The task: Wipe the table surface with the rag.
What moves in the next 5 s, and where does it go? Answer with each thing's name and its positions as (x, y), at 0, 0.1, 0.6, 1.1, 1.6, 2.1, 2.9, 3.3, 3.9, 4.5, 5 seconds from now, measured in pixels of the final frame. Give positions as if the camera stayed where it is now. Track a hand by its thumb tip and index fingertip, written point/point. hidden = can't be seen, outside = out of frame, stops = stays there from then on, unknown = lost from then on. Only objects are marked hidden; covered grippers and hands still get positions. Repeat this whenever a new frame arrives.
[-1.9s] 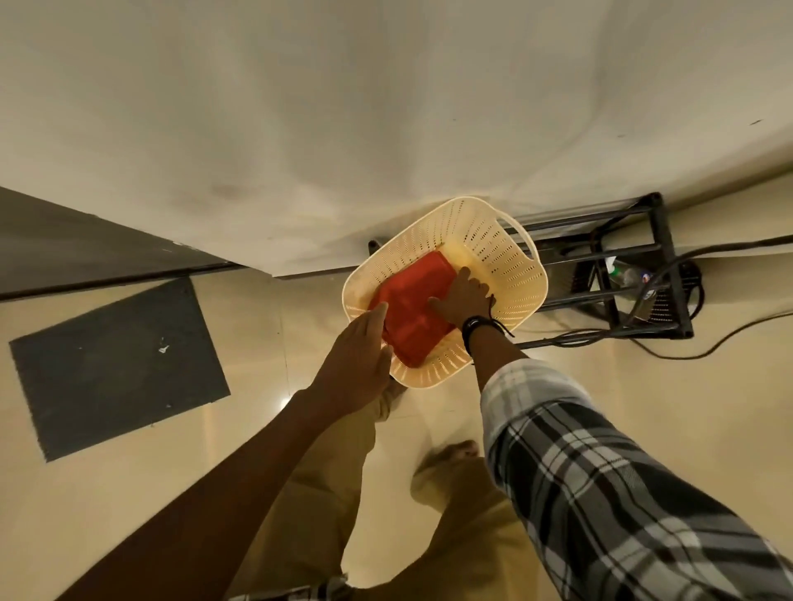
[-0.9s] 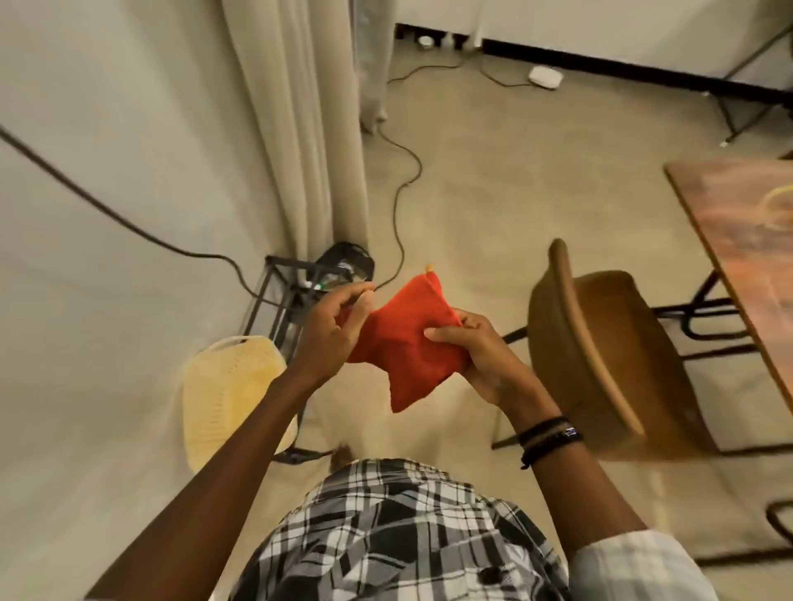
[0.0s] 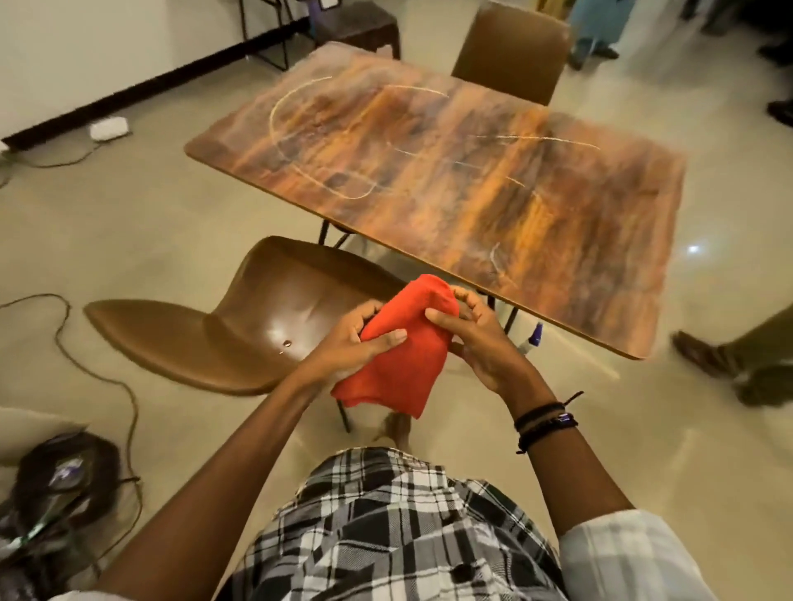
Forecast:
red rag: (403, 348) (438, 318) (551, 269) (650, 255) (606, 287) (635, 244) (635, 313) (587, 258) (646, 261) (640, 217) (609, 229)
left hand: (406, 331)/(403, 315) (441, 309)/(434, 293) (545, 235)/(542, 229) (571, 261)/(569, 251) (556, 244)/(550, 234) (553, 248)/(549, 236) (563, 257)/(559, 251) (559, 244)/(552, 230) (583, 213)/(571, 198) (584, 216)/(575, 203) (588, 205)/(571, 197)
right hand: (425, 314)/(431, 293) (452, 307)/(457, 291) (556, 250)/(544, 263) (639, 275)/(651, 256) (584, 290)/(589, 272) (613, 237)/(631, 225) (611, 314)/(627, 302) (562, 254)/(571, 240) (623, 258)/(638, 246) (619, 214)/(630, 202) (588, 232)/(593, 216)

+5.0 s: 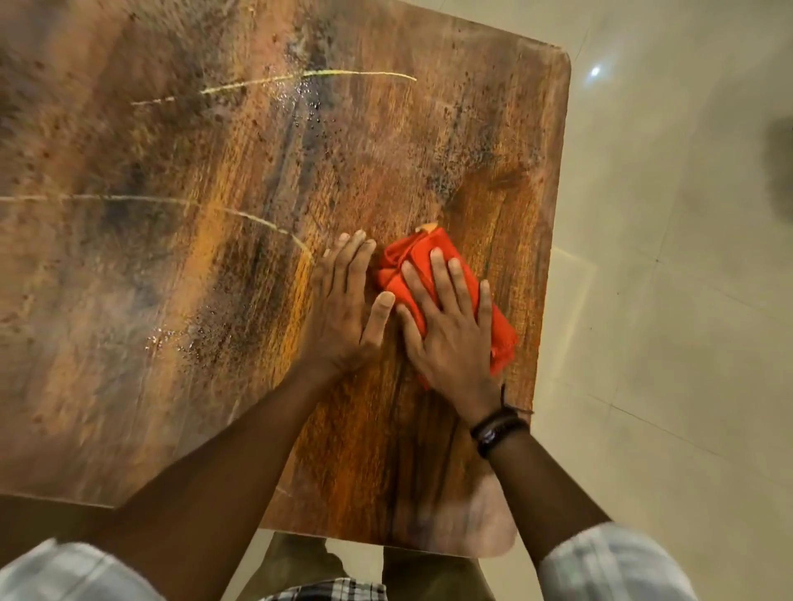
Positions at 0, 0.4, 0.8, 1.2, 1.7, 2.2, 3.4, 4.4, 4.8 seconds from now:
red rag: (442, 297) (439, 199) (471, 377) (519, 265) (484, 484) (522, 243) (514, 134) (491, 77) (413, 111)
left hand: (387, 284)/(366, 240) (387, 288)/(366, 245) (397, 293)/(379, 252) (399, 294)/(386, 254) (396, 297)/(386, 259) (408, 185)/(367, 136) (394, 173)/(367, 141) (396, 170)/(361, 144) (387, 163)/(351, 139)
right hand: (407, 312)/(415, 267) (404, 206)/(416, 168) (436, 390)/(454, 345) (489, 256)/(513, 224) (446, 484)/(475, 444) (491, 235)/(513, 200) (486, 125)/(500, 93) (460, 68)/(473, 36) (384, 127)/(380, 89)

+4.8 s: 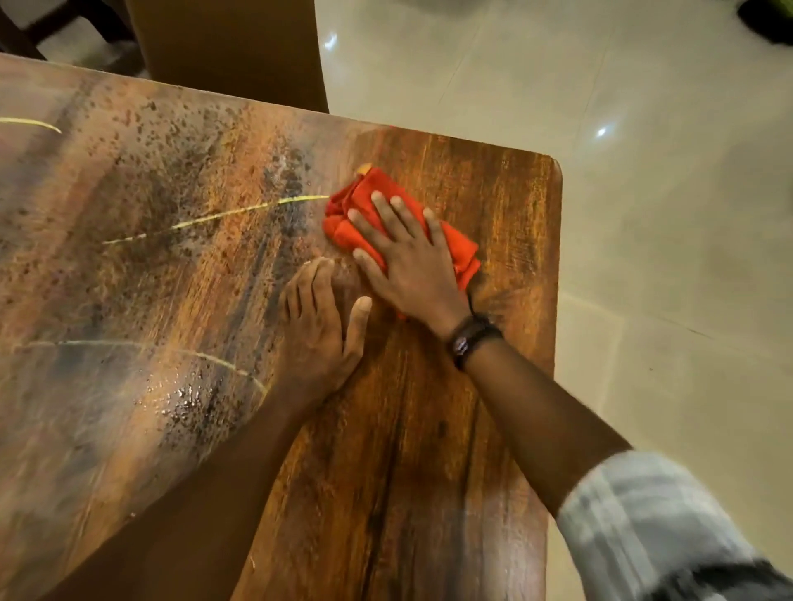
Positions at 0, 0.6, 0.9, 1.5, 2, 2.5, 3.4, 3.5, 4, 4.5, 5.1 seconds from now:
red rag: (394, 233) (514, 204) (477, 311) (381, 546) (323, 461) (264, 579) outside outside outside outside (382, 450)
left hand: (361, 296)/(327, 266) (369, 299)/(339, 271) (366, 314)/(348, 292) (213, 481)/(220, 434) (212, 487)/(218, 437) (189, 496)/(209, 443) (197, 512)/(216, 448) (198, 512)/(217, 448) (182, 500)/(205, 449) (202, 505)/(218, 452) (200, 376)/(194, 336)
right hand: (362, 252)/(359, 213) (481, 200)/(494, 169) (440, 314)/(456, 271) (333, 545)/(356, 483) (277, 458)/(308, 403) (213, 571)/(248, 505) outside/(450, 600) outside/(422, 556) outside outside/(407, 586) (342, 443)/(378, 394)

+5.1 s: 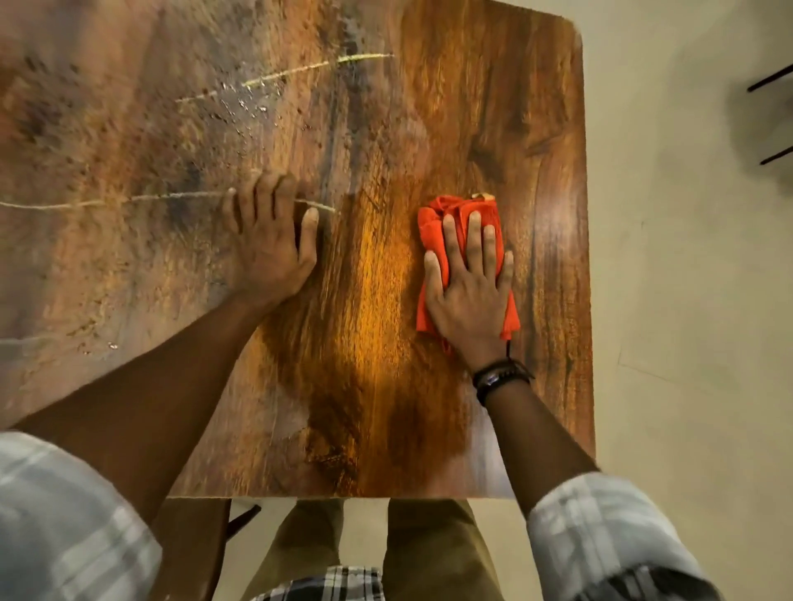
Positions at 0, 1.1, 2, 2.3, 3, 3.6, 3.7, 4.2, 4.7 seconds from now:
red rag: (465, 264) (426, 125) (537, 177) (445, 183) (368, 18) (437, 38) (409, 19) (361, 181) (310, 121)
left hand: (308, 211)/(289, 182) (307, 206)/(291, 174) (310, 210)/(302, 182) (310, 211)/(296, 175) (306, 209)/(286, 171) (306, 207)/(284, 172) (306, 207)/(284, 172) (311, 203)/(266, 162) (316, 204)/(276, 161)
right hand: (434, 260)/(455, 224) (397, 115)/(407, 84) (515, 159)/(532, 134) (409, 203)/(417, 163) (332, 21)/outside (404, 30)/outside (375, 7)/outside (338, 205)/(314, 166) (269, 121)/(271, 82)

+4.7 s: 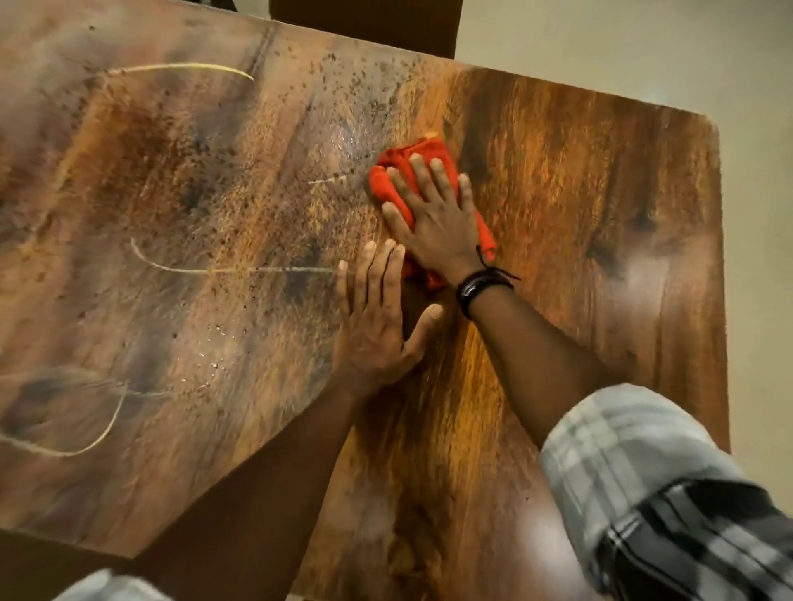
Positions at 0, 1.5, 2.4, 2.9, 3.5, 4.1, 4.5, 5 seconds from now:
red rag: (429, 208) (417, 570) (369, 484) (234, 480) (337, 299) (353, 430) (408, 255) (354, 169)
left hand: (434, 299)/(396, 249) (294, 439)/(290, 390) (185, 409)/(183, 364) (151, 416)/(163, 368) (178, 410)/(185, 365) (179, 394)/(185, 364) (263, 275)/(243, 249) (266, 274)/(242, 238)
right hand: (392, 208)/(397, 170) (386, 582)/(403, 515) (332, 482)/(348, 423) (184, 506)/(194, 445) (297, 295)/(318, 253) (324, 448)/(326, 391) (372, 252)/(389, 211) (318, 171)/(323, 133)

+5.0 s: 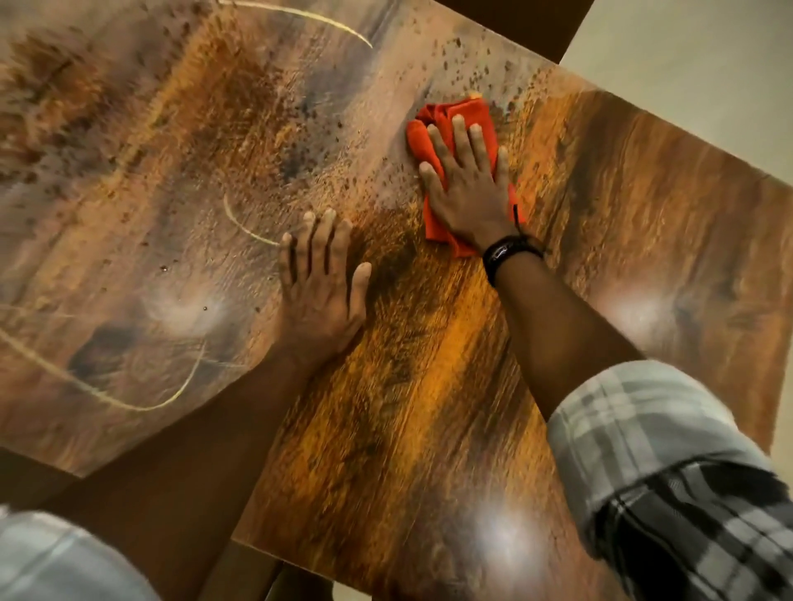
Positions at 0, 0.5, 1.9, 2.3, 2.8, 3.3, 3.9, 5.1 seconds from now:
red rag: (462, 172) (495, 281) (519, 88) (520, 170) (459, 89) (432, 257) (379, 210) (278, 479)
left hand: (362, 266)/(342, 222) (366, 267)/(338, 219) (434, 206)/(408, 154) (437, 206)/(404, 150) (440, 203)/(403, 148) (268, 310)/(251, 265) (250, 328)/(229, 280) (207, 313)/(214, 276)
right hand: (428, 167)/(438, 127) (464, 284)/(468, 241) (490, 72)/(505, 42) (490, 166)/(496, 127) (425, 79)/(436, 44) (401, 262)/(404, 219) (343, 206)/(358, 166) (241, 507)/(238, 450)

